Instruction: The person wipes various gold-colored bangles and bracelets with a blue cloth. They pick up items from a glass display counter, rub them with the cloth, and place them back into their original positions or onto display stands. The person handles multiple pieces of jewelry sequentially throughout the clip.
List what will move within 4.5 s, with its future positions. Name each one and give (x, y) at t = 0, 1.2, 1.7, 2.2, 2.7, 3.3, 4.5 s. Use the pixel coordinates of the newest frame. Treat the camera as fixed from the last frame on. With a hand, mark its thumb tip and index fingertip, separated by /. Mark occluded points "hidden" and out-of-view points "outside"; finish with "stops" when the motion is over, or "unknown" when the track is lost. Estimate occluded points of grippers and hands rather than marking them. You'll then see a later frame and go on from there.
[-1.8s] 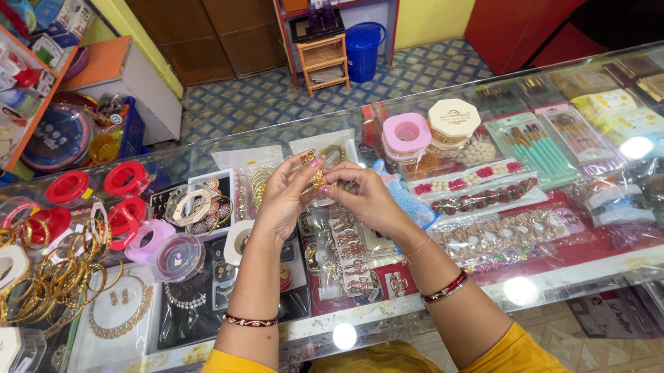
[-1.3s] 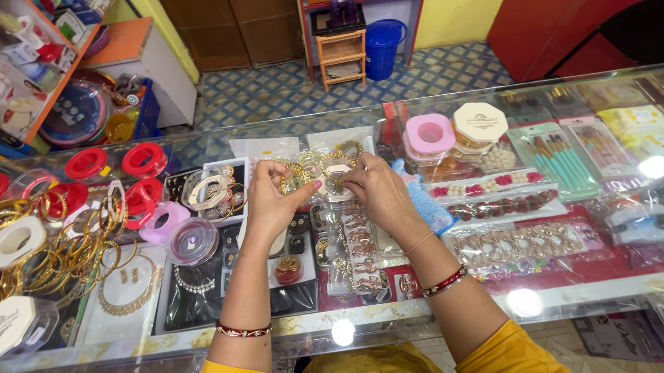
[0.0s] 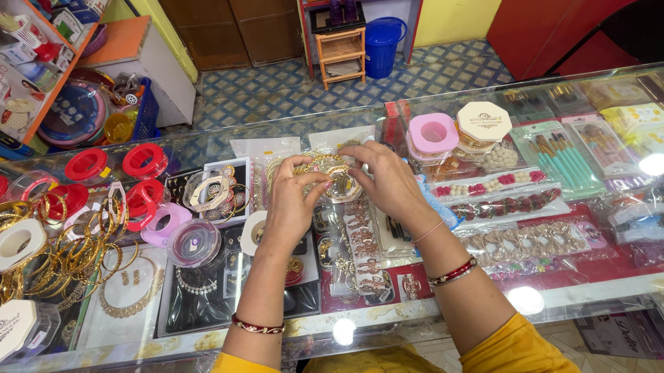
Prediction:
blue cloth: (436, 205) (436, 205) (436, 205) (398, 188) (379, 160) (335, 162) (436, 215)
twisted gold bangle: (309, 176) (299, 188) (300, 188) (286, 149) (348, 171) (330, 131) (343, 179)
left hand: (327, 186)/(327, 178) (288, 199)/(289, 181) (302, 203)/(299, 199) (286, 155)/(288, 155) (340, 179)/(337, 181) (309, 152)/(314, 145) (338, 192)/(336, 188)
right hand: (353, 173)/(344, 156) (359, 191)/(354, 190) (361, 195)/(349, 190) (393, 206)/(387, 174) (388, 171)/(363, 135) (358, 188)/(335, 165) (370, 191)/(349, 175)

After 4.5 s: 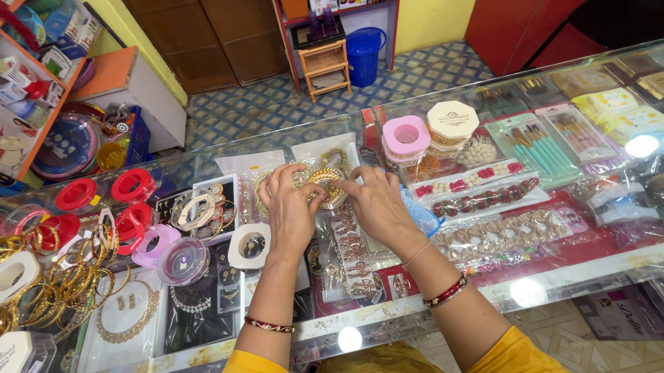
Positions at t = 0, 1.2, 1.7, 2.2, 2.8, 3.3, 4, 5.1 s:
blue cloth: (420, 214) (379, 261) (368, 245) (346, 156) (301, 184) (353, 156) (412, 201) (412, 201)
twisted gold bangle: hidden (272, 194) (292, 191) (317, 187) (300, 161) (304, 171) (322, 176) hidden
left hand: (325, 199)/(322, 195) (286, 214)/(282, 212) (292, 187)/(293, 191) (308, 192)/(314, 188) (283, 174)/(285, 163) (288, 177)/(293, 170) (323, 182)/(324, 180) (325, 210)/(325, 202)
right hand: (355, 196)/(333, 182) (360, 240)/(332, 218) (349, 221)/(343, 193) (354, 171)/(341, 151) (321, 206)/(304, 183) (355, 171)/(350, 148) (358, 208)/(353, 169) (344, 208)/(338, 195)

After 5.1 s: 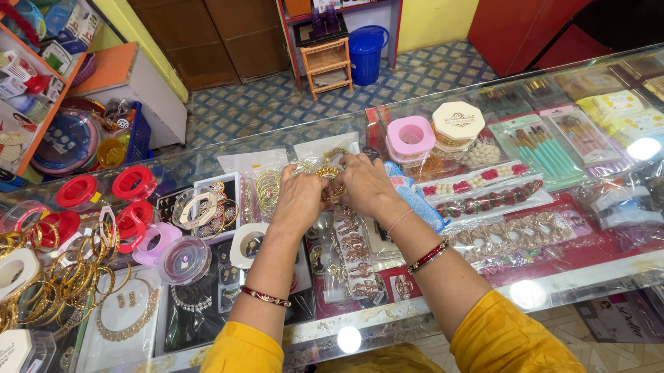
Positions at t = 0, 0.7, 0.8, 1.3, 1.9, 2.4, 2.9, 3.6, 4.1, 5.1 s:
blue cloth: (415, 197) (415, 197) (415, 197) (415, 197) (415, 197) (415, 197) (415, 197) (415, 197) (415, 197) (381, 207)
clear bangle box base: (332, 189) (332, 189) (332, 189) (332, 189) (337, 183) (336, 183) (333, 187) (333, 189) (333, 189) (355, 167)
cream ring-shaped box lid: (250, 246) (250, 246) (248, 247) (285, 184) (331, 171) (332, 171) (330, 174) (331, 177) (332, 177) (356, 155)
left hand: (325, 207)/(325, 198) (285, 262)/(269, 199) (269, 278)/(256, 215) (317, 207)/(284, 154) (350, 197)/(317, 157) (348, 192)/(317, 161) (336, 205)/(324, 163) (335, 209)/(320, 166) (336, 207)/(320, 158) (358, 180)/(341, 137)
right hand: (344, 204)/(338, 192) (316, 205)/(302, 180) (307, 213)/(291, 188) (331, 157)/(326, 153) (355, 168)/(350, 161) (348, 179)/(345, 165) (350, 178)/(348, 167) (348, 177)/(348, 168) (349, 177)/(345, 161) (384, 226)/(373, 203)

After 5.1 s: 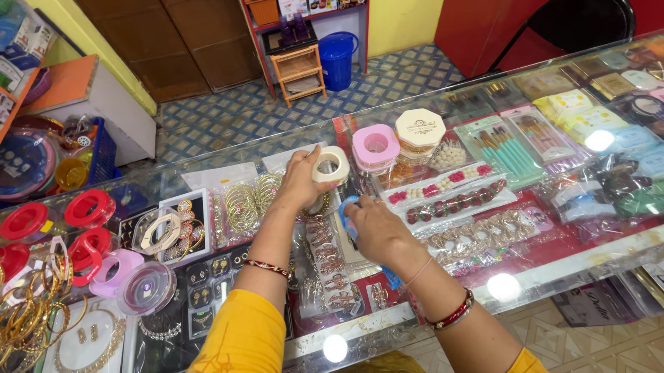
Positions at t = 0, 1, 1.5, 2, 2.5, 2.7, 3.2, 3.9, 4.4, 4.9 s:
blue cloth: (353, 218) (239, 252) (229, 280) (229, 280) (229, 280) (229, 280) (229, 280) (229, 280) (229, 280) (277, 258)
clear bangle box base: (331, 176) (388, 180) stops
cream ring-shaped box lid: (330, 165) (387, 171) stops
clear round plastic container: hidden outside outside outside outside outside outside outside outside (192, 243)
left hand: (335, 189)/(316, 146) (232, 232)/(213, 203) (72, 321)/(42, 303) (30, 340)/outside outside outside outside outside (5, 301)/(34, 262) (167, 241)/(200, 206)
right hand: (361, 234)/(350, 211) (264, 262)/(248, 232) (167, 292)/(157, 269) (125, 306)/(107, 285) (75, 322)/(60, 305) (35, 357)/(10, 346) outside outside (41, 331)/(21, 275) (288, 275)/(275, 232)

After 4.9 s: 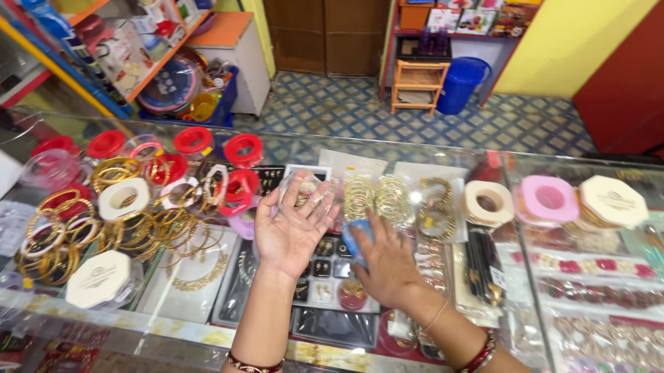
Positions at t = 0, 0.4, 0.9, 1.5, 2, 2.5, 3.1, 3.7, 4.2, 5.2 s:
blue cloth: (358, 240) (379, 204) (375, 232) (381, 216) (421, 263) (405, 199) (404, 203) (421, 231) (421, 235) (397, 230)
clear round plastic container: (305, 199) (364, 216) (374, 216) (382, 209) (374, 198) (381, 208) (381, 209) (416, 222) (412, 220) (384, 221)
left hand: (273, 190)/(303, 172) (334, 196)/(361, 189) (352, 191)/(382, 188) (355, 181)/(381, 180) (344, 174)/(372, 177) (371, 196)/(383, 191) (386, 211)/(393, 201) (396, 216)/(412, 205) (392, 208)/(404, 207) (368, 199)/(389, 192)
right hand: (354, 260)/(355, 218) (375, 221)/(377, 199) (385, 242)/(363, 231) (388, 245)/(379, 209) (393, 218)/(385, 213) (410, 214)/(411, 187) (402, 211)/(401, 193) (429, 184)/(413, 192) (432, 189)/(414, 190) (389, 223)/(381, 210)

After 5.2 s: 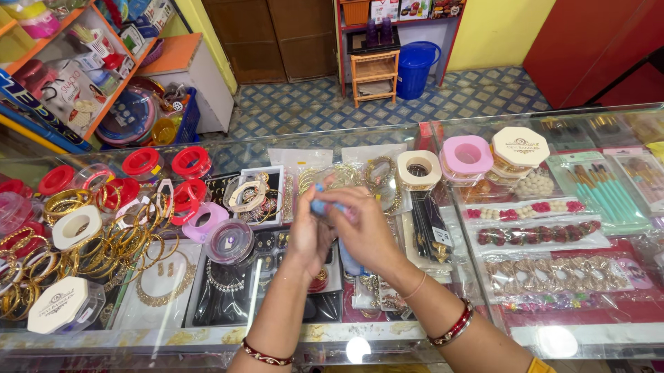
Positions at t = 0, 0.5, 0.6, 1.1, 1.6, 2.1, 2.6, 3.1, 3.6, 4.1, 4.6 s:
blue cloth: (330, 212) (333, 195) (333, 200) (333, 217) (417, 219) (315, 207) (342, 232) (328, 234) stops
clear round plastic container: (324, 207) (333, 208) (328, 208) (330, 207) (353, 199) (369, 202) stops
left hand: (311, 189)/(335, 180) (312, 193)/(341, 192) (311, 192)/(339, 188) (309, 193)/(326, 181) (299, 218)/(291, 199) (286, 222)/(282, 203) (237, 245)/(229, 226) (185, 270)/(174, 252) (139, 282)/(125, 264) (129, 278)/(110, 260) (87, 226)/(87, 195)
right hand: (329, 209)/(320, 197) (347, 214)/(334, 197) (347, 215)/(338, 201) (334, 231)/(332, 221) (363, 223)/(361, 217) (321, 214)/(327, 208) (281, 236)/(280, 222) (218, 254)/(207, 241) (154, 273)/(139, 259) (153, 269)/(152, 252) (144, 240)/(125, 220)

